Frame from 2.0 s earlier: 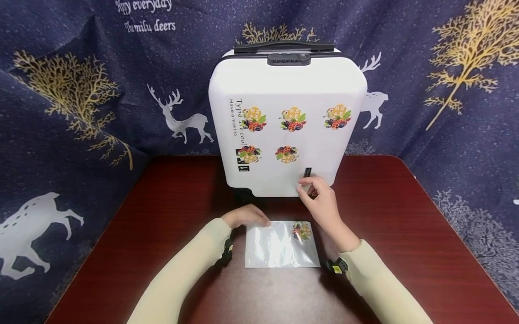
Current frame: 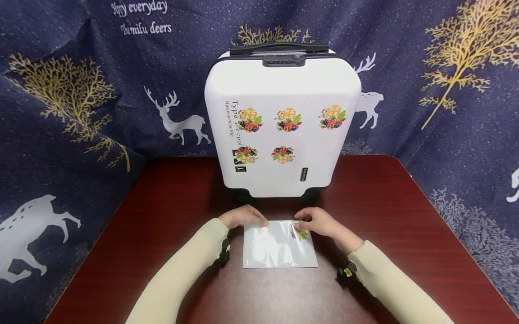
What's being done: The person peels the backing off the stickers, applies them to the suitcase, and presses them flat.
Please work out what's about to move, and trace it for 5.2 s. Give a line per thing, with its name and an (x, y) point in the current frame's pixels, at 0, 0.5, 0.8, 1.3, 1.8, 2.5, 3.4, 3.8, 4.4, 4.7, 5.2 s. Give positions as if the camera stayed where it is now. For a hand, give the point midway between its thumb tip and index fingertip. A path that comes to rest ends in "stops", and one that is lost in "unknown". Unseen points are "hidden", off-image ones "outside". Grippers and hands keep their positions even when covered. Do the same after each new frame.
left hand: (265, 226) (264, 226) (265, 226) (267, 221) (282, 216) (288, 219) (285, 224) stops

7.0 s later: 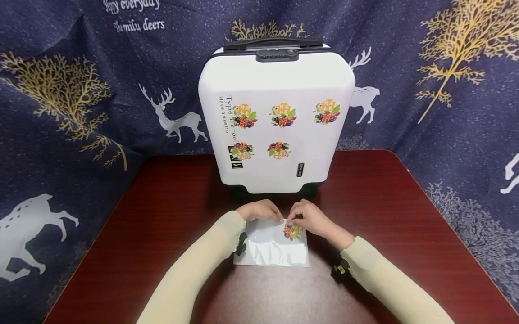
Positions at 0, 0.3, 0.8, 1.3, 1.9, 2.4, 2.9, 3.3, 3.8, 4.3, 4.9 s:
colorful fruit sticker: (293, 231) (293, 233) (292, 234) (293, 232) (293, 232) (293, 232) (294, 232) (297, 224) (297, 210) (299, 194) (305, 184)
right hand: (287, 225) (288, 226) (289, 227) (292, 227) (294, 227) (295, 226) (296, 224) (299, 218) (302, 207) (305, 190) (312, 179)

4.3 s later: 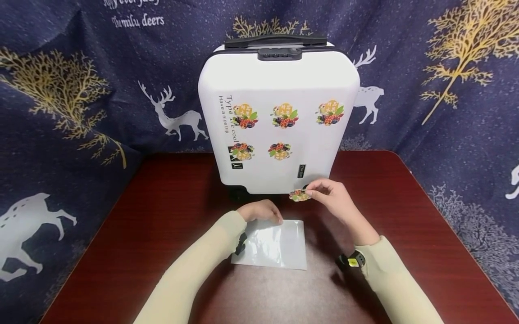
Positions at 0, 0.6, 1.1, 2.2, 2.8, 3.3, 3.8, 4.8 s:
colorful fruit sticker: (300, 195) (306, 185) (308, 174) (315, 160) (316, 155) stops
right hand: (306, 192) (313, 180) (317, 170) (326, 156) (327, 151) (326, 150) stops

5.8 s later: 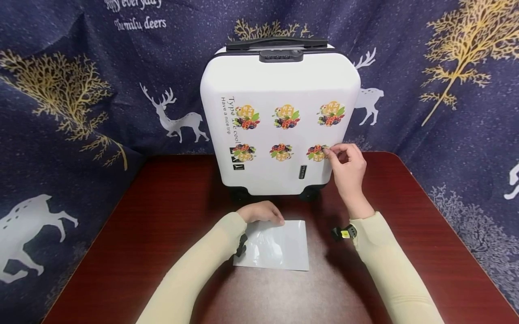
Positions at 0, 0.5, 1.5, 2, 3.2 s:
glossy white backing sheet: (272, 244) (272, 244) (274, 243) (275, 242) (275, 231)
left hand: (282, 224) (282, 224) (283, 224) (281, 223) (243, 224)
right hand: (329, 149) (326, 168) (303, 223) (301, 225) (304, 220)

